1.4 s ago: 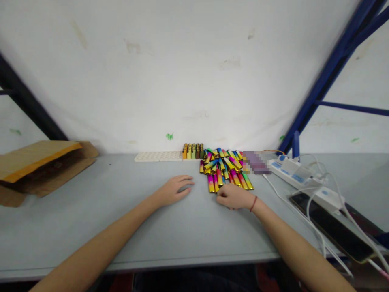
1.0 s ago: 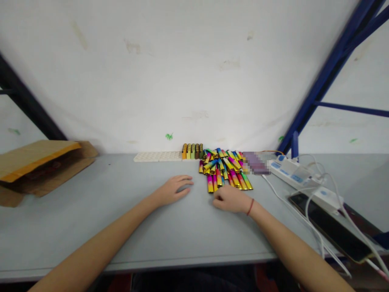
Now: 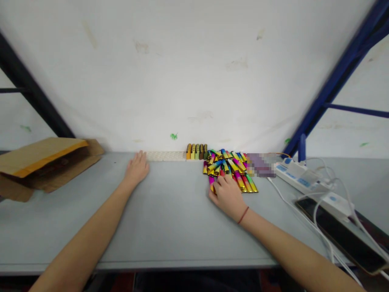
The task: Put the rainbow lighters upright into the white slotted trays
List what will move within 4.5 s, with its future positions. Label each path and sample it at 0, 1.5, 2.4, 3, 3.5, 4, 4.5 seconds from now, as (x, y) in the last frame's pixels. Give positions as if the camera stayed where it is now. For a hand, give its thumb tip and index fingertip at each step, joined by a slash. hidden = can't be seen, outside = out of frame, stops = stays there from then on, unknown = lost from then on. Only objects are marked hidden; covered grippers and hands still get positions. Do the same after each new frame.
white slotted tray: (153, 157) (194, 183) (194, 185) (196, 186) (199, 187) (196, 189) (195, 190)
pink-gold rainbow lighter: hidden (227, 174) (230, 175) (222, 172) (214, 169) (192, 174) (188, 175)
left hand: (146, 163)/(146, 154) (192, 181)/(188, 175) (182, 196)/(187, 174) (182, 199)/(186, 178) (187, 201)/(189, 181) stops
right hand: (210, 189)/(214, 189) (225, 165)/(225, 177) (229, 167)/(228, 177) unknown

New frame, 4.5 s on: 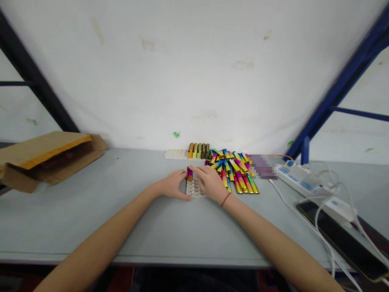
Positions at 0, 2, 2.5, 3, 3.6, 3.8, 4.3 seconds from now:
red-gold rainbow lighter: hidden (235, 168) (234, 168) (215, 172) (193, 175) (191, 175) (190, 176)
right hand: (198, 177)/(188, 167) (236, 157)/(233, 170) (238, 156)/(234, 169) (208, 164)/(210, 170) (195, 172)/(193, 169) (194, 172)/(190, 171) (211, 166)/(209, 167)

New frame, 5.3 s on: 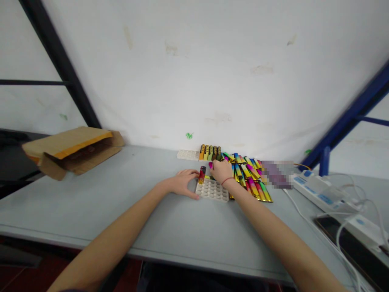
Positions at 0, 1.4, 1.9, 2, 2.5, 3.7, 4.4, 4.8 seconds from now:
magenta-gold rainbow lighter: (211, 167) (229, 170) (231, 173) stops
left hand: (198, 200)/(201, 178) (206, 166)/(207, 168) (203, 160)/(204, 162) (201, 152)/(203, 154) (235, 161)/(229, 164) (234, 167)/(231, 162) (230, 158)/(229, 159) (232, 161)/(232, 159)
right hand: (213, 167)/(214, 167) (229, 174)/(229, 170) (231, 177)/(231, 166) stops

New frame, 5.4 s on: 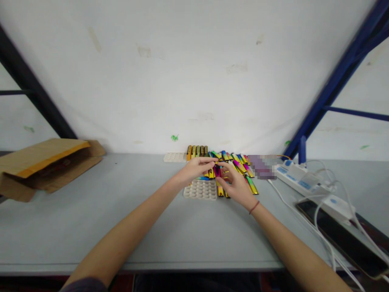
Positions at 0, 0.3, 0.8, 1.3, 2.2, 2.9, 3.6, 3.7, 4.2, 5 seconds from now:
magenta-gold rainbow lighter: (218, 172) (218, 172) (218, 172) (221, 171) (224, 176) (232, 176) (239, 175) (241, 175) (241, 175) (238, 174)
left hand: (217, 164)/(219, 161) (219, 167)/(220, 163) (216, 166)/(217, 166) (218, 166)/(220, 166) (222, 171)/(224, 172) (226, 173)/(226, 171) (196, 167)/(197, 160) (187, 168)/(186, 158) (186, 198)/(188, 174) (187, 201)/(189, 178)
right hand: (218, 179)/(216, 165) (218, 178)/(216, 165) (219, 177)/(218, 165) (221, 174)/(219, 170) (226, 167)/(224, 185) unknown

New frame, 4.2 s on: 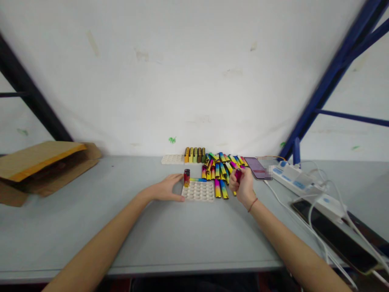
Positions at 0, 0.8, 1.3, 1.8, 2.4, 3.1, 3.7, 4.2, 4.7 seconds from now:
white slotted tray: (198, 191) (197, 192) (198, 192) (189, 196) (187, 197) (188, 197) (200, 188) (203, 188) (201, 191)
magenta-gold rainbow lighter: (238, 176) (234, 175) (208, 176) (186, 183) (183, 184) (191, 180) stops
blue-gold rainbow lighter: (199, 180) (199, 180) (199, 180) hidden hidden (195, 179) (230, 172) (226, 173) (223, 173)
left hand: (184, 200)/(186, 176) (185, 203)/(187, 180) (188, 205)/(188, 182) (190, 207)/(189, 183) (189, 207)/(190, 184) (179, 208)/(183, 183) (194, 200)/(190, 180) stops
right hand: (240, 166)/(237, 179) (237, 165)/(233, 178) (209, 177)/(211, 178) (191, 185)/(190, 184) (187, 187)/(188, 187) (200, 183)/(201, 180) (227, 159)/(226, 165) (227, 163)/(222, 174) (223, 164)/(221, 175)

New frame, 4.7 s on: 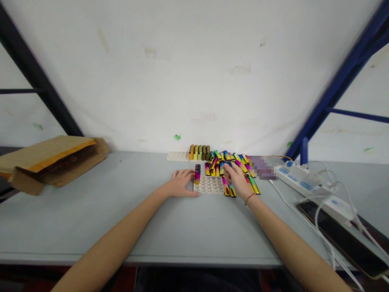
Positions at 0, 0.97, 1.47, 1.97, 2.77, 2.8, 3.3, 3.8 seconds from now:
blue-gold rainbow lighter: (228, 170) hidden hidden hidden (197, 182) stops

